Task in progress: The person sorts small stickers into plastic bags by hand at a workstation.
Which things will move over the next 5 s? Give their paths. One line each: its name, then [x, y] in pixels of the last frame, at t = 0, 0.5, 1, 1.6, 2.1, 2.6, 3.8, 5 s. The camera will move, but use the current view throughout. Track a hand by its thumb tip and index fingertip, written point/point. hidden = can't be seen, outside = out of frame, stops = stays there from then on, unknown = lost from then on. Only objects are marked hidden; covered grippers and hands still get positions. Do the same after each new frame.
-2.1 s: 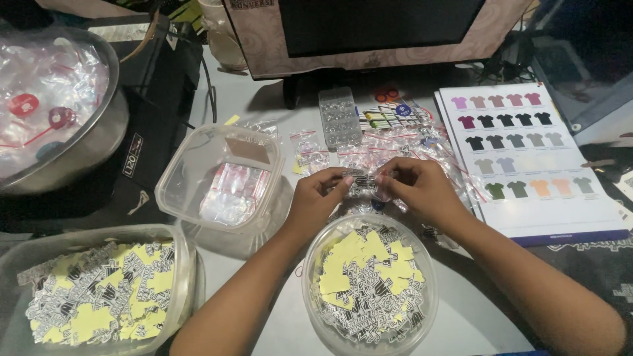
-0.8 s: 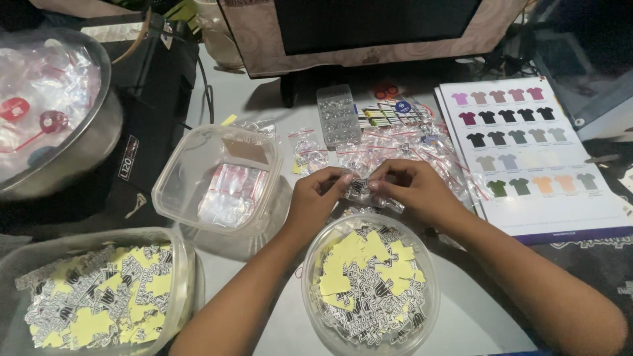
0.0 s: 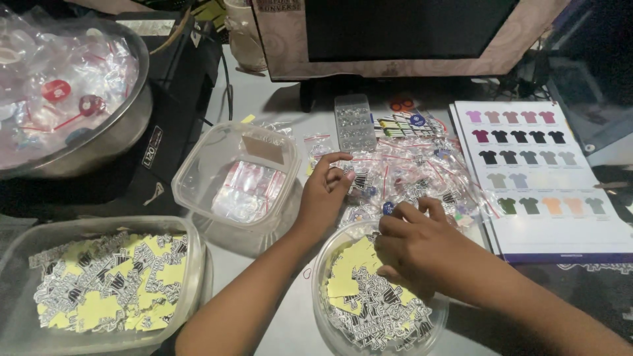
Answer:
small clear zip bag: [358, 178] [359, 179] [361, 180] [360, 181] [359, 179] [359, 181] [370, 190] [370, 182]
black-and-white logo sticker: hidden hidden [382, 251] [406, 170] [412, 174] [408, 176] [398, 186] [407, 187]
left hand: [353, 174]/[353, 160] [350, 174]/[350, 160] [351, 175]/[352, 160] [371, 189]/[362, 168] [363, 180]/[358, 169] [372, 190]/[365, 170] [384, 211]/[381, 172] [379, 199]/[366, 153]
right hand: [380, 274]/[389, 251] [390, 261]/[386, 249] [396, 244]/[386, 243] [409, 184]/[409, 167] [404, 190]/[405, 169] [400, 190]/[398, 187] [388, 199]/[387, 174] [398, 196]/[400, 190]

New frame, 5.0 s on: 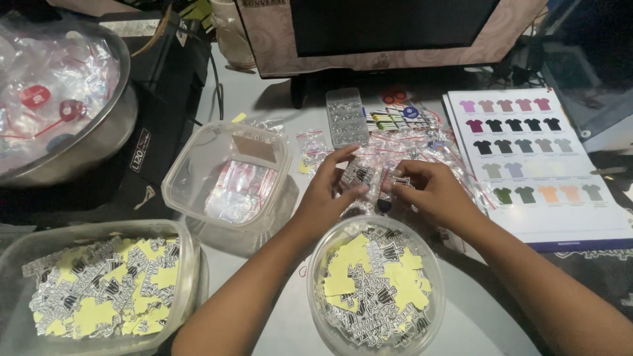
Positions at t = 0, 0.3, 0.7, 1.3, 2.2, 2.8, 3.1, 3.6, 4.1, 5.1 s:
small clear zip bag: [361, 178] [362, 183] [361, 193] [363, 193] [370, 184] [371, 182] [369, 183] [370, 189] [376, 175] hidden
black-and-white logo sticker: [400, 181] [397, 183] [378, 191] [376, 190] [378, 184] [376, 182] [373, 184] [372, 189] [366, 176] hidden
left hand: [370, 195]/[357, 149] [365, 194]/[358, 166] [371, 200]/[365, 189] [368, 187]/[367, 179] [365, 189]/[365, 159] [370, 198]/[365, 162] [370, 200]/[361, 160] [365, 195]/[356, 160] [359, 185]/[355, 162] [344, 175]/[357, 166]
right hand: [390, 190]/[393, 185] [388, 191]/[384, 186] [379, 197]/[383, 191] [381, 194]/[380, 186] [390, 187]/[386, 180] [393, 182]/[391, 175] [386, 189]/[385, 184] [387, 194]/[384, 187] [406, 159]/[394, 160] [432, 151]/[434, 138]

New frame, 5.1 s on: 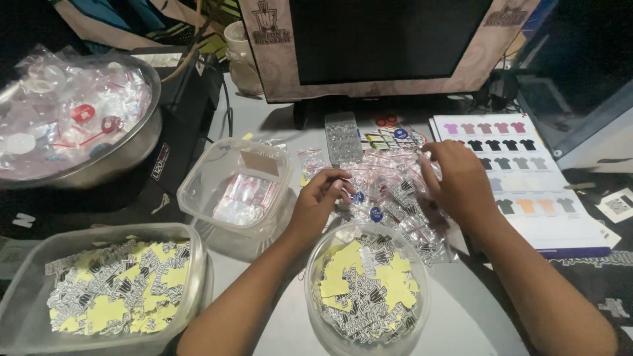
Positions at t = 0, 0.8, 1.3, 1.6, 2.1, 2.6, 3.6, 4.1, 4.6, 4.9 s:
left hand: [339, 183]/[351, 176] [349, 195]/[354, 183] [251, 187]/[260, 177] [255, 190]/[252, 180] [253, 195]/[251, 193] [234, 187]/[234, 186] [230, 189]/[229, 177] [262, 206]/[265, 203] [258, 205]/[257, 203] [240, 198]/[251, 176]
right hand: [419, 166]/[419, 155] [397, 194]/[399, 165] [405, 195]/[418, 167] [402, 200]/[410, 175] [403, 198]/[411, 171] [401, 199]/[408, 172] [402, 198]/[407, 173] [400, 200]/[405, 173] stops

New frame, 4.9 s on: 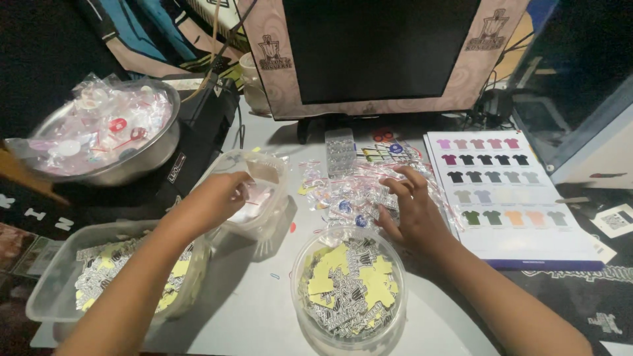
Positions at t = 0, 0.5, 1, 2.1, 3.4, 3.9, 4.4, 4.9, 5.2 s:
small clear zip bag: [253, 193] [246, 197] [351, 221] [356, 240] [352, 244] [351, 240] [353, 237] stops
left hand: [240, 200]/[251, 181] [245, 204]/[246, 165] [341, 225]/[345, 209] [355, 252]/[351, 241] [350, 252]/[337, 250] [344, 238]/[338, 233] [352, 252]/[345, 204] [353, 250]/[345, 221] [352, 247]/[343, 222]
right hand: [379, 207]/[381, 181] [383, 209]/[383, 183] [357, 234]/[356, 226] [357, 236]/[361, 246] [361, 243]/[366, 245] [356, 237]/[355, 244] [359, 233]/[361, 240] [359, 236]/[361, 238] [364, 240]/[364, 235]

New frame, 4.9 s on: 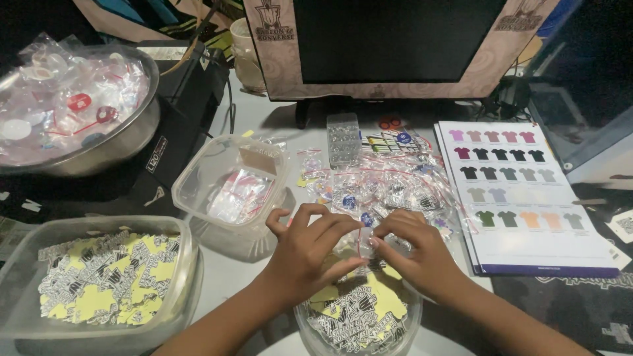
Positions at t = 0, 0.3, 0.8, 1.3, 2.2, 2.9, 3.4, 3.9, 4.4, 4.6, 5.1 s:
small clear zip bag: [364, 244] [365, 240] [356, 232] [352, 229] [366, 247] [369, 255] [370, 256] [373, 251] [366, 248] stops
left hand: [365, 259]/[357, 227] [364, 256]/[354, 228] [358, 247]/[347, 222] [354, 243]/[345, 214] [364, 254]/[362, 230] [367, 264]/[369, 241] [368, 262]/[372, 243] [371, 270]/[373, 237] [370, 269]/[369, 232] [362, 256]/[361, 245] [360, 252]/[358, 238]
right hand: [370, 243]/[372, 243] [377, 248]/[376, 241] [367, 261]/[373, 251] [373, 247]/[365, 245] [373, 247]/[369, 247] [376, 255]/[382, 260] [377, 255]/[378, 260] [371, 250]/[368, 240] [366, 251]/[373, 249] [364, 261]/[372, 256] [369, 255]/[372, 253]

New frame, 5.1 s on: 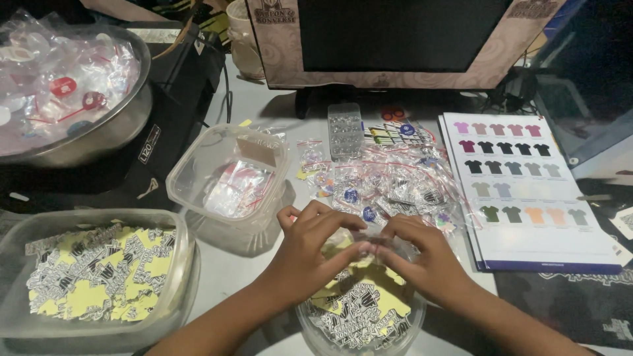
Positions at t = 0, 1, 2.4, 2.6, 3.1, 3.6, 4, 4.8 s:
small clear zip bag: [367, 244] [367, 244] [361, 228] [363, 225] [364, 223] [364, 232] [369, 229] [375, 263]
black-and-white logo sticker: hidden hidden hidden [378, 243] [378, 239] [377, 234] [377, 230] [379, 262]
left hand: [365, 249]/[362, 234] [361, 245]/[358, 233] [365, 249]/[355, 209] [364, 247]/[354, 205] [361, 245]/[351, 203] [367, 251]/[354, 211] [370, 253]/[354, 213] [391, 275]/[378, 239]
right hand: [372, 251]/[376, 249] [376, 246]/[375, 245] [369, 269]/[377, 263] [381, 248]/[386, 250] [393, 240]/[390, 242] [387, 247]/[391, 220] [381, 250]/[389, 202] [376, 262]/[384, 263]

